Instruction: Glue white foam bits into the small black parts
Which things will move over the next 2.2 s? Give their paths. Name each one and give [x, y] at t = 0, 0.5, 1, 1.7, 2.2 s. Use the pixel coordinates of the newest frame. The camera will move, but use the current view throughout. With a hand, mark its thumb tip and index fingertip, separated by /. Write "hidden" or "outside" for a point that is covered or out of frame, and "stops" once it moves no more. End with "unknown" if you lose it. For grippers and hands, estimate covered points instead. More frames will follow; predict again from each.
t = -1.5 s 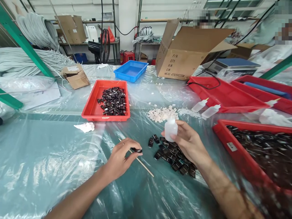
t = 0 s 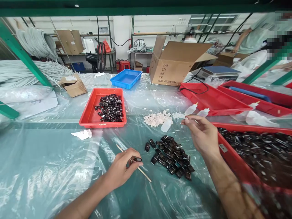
small black plastic part: [138, 159] [139, 160] [141, 166] [142, 166] [136, 159]
left hand: [141, 162]/[140, 161] [143, 165]/[139, 165] [148, 169]/[140, 172] [143, 167]/[144, 168] [137, 160]/[139, 160]
right hand: [183, 120]/[185, 119] [148, 160]/[142, 162] [147, 166]/[143, 166] [179, 115]/[181, 116] [172, 112]/[174, 116]

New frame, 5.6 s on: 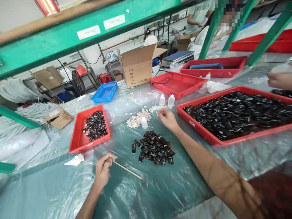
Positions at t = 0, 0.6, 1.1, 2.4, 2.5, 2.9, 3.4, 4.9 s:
translucent glue squeeze bottle: [144, 122] [144, 122] [137, 127] [126, 160] [126, 161] [126, 163] [126, 164] [130, 150]
left hand: [111, 157]/[112, 164] [125, 145]/[124, 143] [122, 160]/[121, 161] [118, 163]/[121, 161] [118, 163]/[121, 162] [118, 164]/[120, 163] [118, 165]/[121, 163] [116, 165]/[118, 163]
right hand: [156, 110]/[157, 113] [146, 125]/[144, 120] [138, 131]/[134, 125] [130, 165]/[119, 157] [130, 165]/[118, 157] [131, 165]/[117, 158] [132, 166]/[118, 159] [131, 156]/[131, 147]

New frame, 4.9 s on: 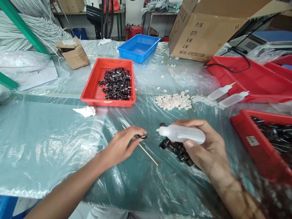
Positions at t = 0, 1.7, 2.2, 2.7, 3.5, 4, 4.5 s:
translucent glue squeeze bottle: [182, 134] [151, 131] stops
thin wooden stick: [141, 146] [142, 168] [174, 150] [165, 135] [157, 122] stops
small black plastic part: [142, 137] [124, 118] [129, 124] [131, 125] [136, 130] [140, 134] [140, 136]
left hand: [140, 138]/[145, 138] [124, 121]/[124, 117] [129, 126]/[131, 124] [131, 128]/[133, 126] [135, 133]/[139, 129] [139, 139]/[140, 135] [139, 140]/[141, 137]
right hand: [178, 140]/[180, 128] [146, 178]/[141, 182] [181, 157]/[179, 160] unknown

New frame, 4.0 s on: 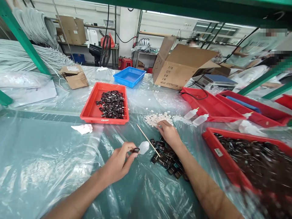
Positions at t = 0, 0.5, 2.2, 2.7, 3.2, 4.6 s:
small black plastic part: [136, 150] [136, 151] hidden hidden hidden [140, 171]

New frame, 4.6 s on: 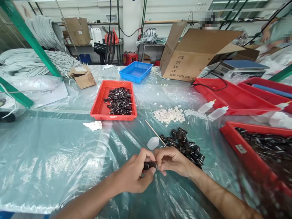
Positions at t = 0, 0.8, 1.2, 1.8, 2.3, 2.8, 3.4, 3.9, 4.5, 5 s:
translucent glue squeeze bottle: [153, 143] [153, 143] [153, 143] [153, 143] [153, 143] [153, 143] [153, 143] [153, 143] [153, 143] [170, 141]
small black plastic part: [150, 165] [150, 172] [151, 173] [128, 151] [120, 138] [122, 104] hidden hidden hidden hidden
small black plastic part: hidden hidden hidden hidden hidden hidden hidden [155, 147] [134, 129] [147, 140]
left hand: [153, 172]/[153, 163] [155, 180]/[153, 169] [153, 182]/[153, 171] [140, 149]/[130, 146] [128, 132]/[121, 132] [132, 109]/[121, 100] [132, 127]/[134, 124] unknown
right hand: [160, 171]/[159, 168] [157, 175]/[157, 171] [155, 179]/[157, 173] [195, 118]/[187, 124] [206, 110]/[200, 114] [192, 112]/[191, 114] [184, 121]/[186, 122] [161, 157]/[159, 142] [158, 146]/[158, 138] [170, 145]/[171, 137]

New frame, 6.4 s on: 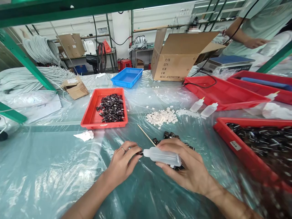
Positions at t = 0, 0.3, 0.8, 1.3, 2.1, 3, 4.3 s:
translucent glue squeeze bottle: [163, 156] [164, 153] [165, 148] [161, 159] [164, 156] [144, 153] [142, 153]
small black plastic part: [140, 153] [138, 153] [138, 151] [139, 153] [139, 153] [137, 153] [130, 146]
left hand: [139, 154]/[143, 152] [138, 154]/[141, 153] [139, 153]/[143, 151] [140, 153]/[143, 152] [139, 153]/[145, 151] [138, 153]/[141, 152] [128, 145]/[132, 145]
right hand: [159, 161]/[157, 149] [159, 158]/[160, 147] [159, 153]/[162, 144] [157, 162]/[156, 155] [159, 161]/[159, 150] [145, 161]/[141, 145] unknown

